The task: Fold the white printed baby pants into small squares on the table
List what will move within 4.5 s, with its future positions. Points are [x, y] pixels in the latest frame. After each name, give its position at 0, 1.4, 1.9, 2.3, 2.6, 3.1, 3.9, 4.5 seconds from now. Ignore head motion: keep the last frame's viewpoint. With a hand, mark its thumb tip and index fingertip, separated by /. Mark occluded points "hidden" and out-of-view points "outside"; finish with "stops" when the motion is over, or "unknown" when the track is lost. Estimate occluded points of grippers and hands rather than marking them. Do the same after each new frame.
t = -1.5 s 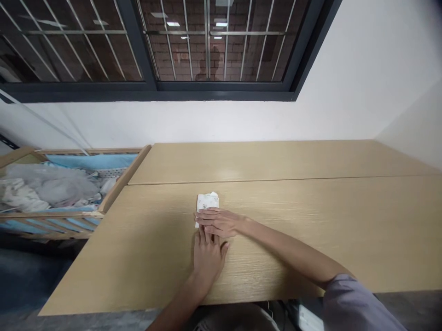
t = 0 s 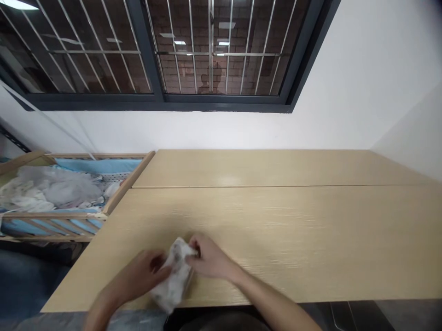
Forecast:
white printed baby pants: [173, 273] outside outside [149, 288] [198, 237] [212, 221] [203, 225] [188, 233]
right hand: [190, 260]/[191, 252] outside outside [203, 250]/[200, 235] [233, 192]/[229, 187] [231, 187]/[228, 186] [217, 181]/[217, 181] [190, 182]/[191, 182]

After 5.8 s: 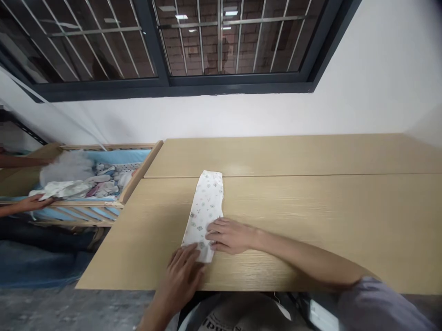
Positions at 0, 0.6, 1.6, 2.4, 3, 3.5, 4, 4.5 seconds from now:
white printed baby pants: [206, 215] [218, 232] [213, 195] [211, 201] [218, 196] [218, 191] [219, 190] [218, 187]
left hand: [200, 268]/[203, 254] [203, 293]/[222, 291] [225, 235]/[213, 220] [207, 227]/[210, 222] [204, 196]/[205, 196] [210, 184]/[206, 178] [218, 199]/[211, 185] [207, 190]/[210, 186]
right hand: [212, 252]/[208, 242] [236, 294]/[227, 289] [207, 217]/[197, 207] [220, 218]/[214, 205] [230, 193]/[227, 195] [225, 182]/[225, 175] [224, 201]/[222, 185] [226, 191]/[224, 182]

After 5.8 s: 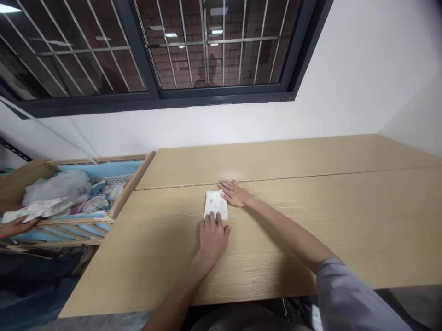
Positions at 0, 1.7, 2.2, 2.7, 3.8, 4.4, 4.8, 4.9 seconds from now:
white printed baby pants: [216, 206] hidden hidden [187, 286] [220, 214] [212, 213] [206, 226] [204, 226]

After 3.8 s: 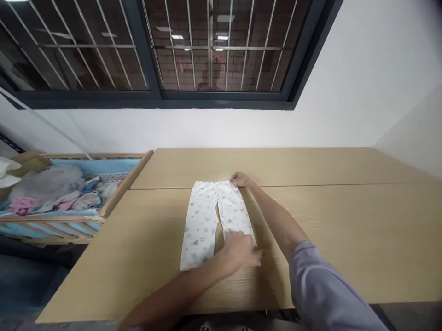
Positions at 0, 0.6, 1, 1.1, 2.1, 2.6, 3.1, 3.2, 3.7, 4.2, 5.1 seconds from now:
white printed baby pants: [215, 219] [208, 218] [200, 230] [199, 230] [200, 227] [200, 222] [209, 247] [208, 240] [208, 217] [206, 210] [205, 216]
left hand: [263, 247]/[246, 246] [221, 244]/[220, 262] [182, 260]/[181, 279] [178, 261]/[179, 274] [200, 292]/[199, 269] [194, 286]/[198, 265] unknown

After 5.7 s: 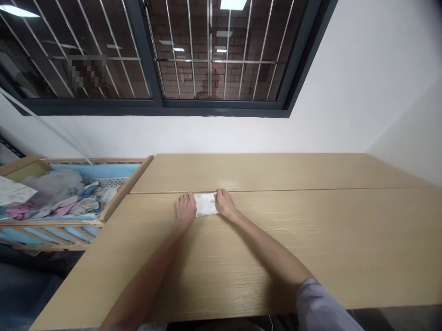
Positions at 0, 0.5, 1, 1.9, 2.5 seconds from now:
left hand: [191, 201]/[193, 198] [212, 207]/[206, 194] [205, 217]/[202, 203] [207, 211]/[202, 207] [223, 232]/[214, 220]
right hand: [216, 195]/[216, 196] [207, 209]/[203, 196] [212, 215]/[211, 198] [212, 197]/[214, 188] [208, 223]/[198, 214]

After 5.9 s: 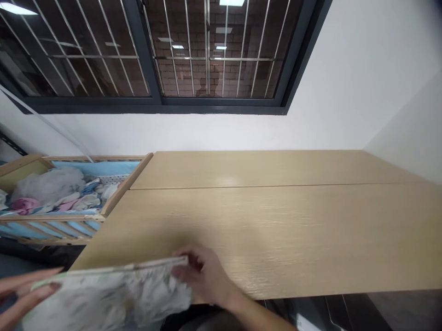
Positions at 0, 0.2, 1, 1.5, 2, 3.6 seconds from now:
white printed baby pants: [114, 297] [178, 251] [214, 223] [207, 224] [194, 227] [191, 232]
right hand: [170, 278]/[172, 263] [212, 217]/[212, 209] [226, 185]/[225, 185] [225, 184]/[224, 182] [198, 180]/[198, 174] [189, 196]/[186, 186]

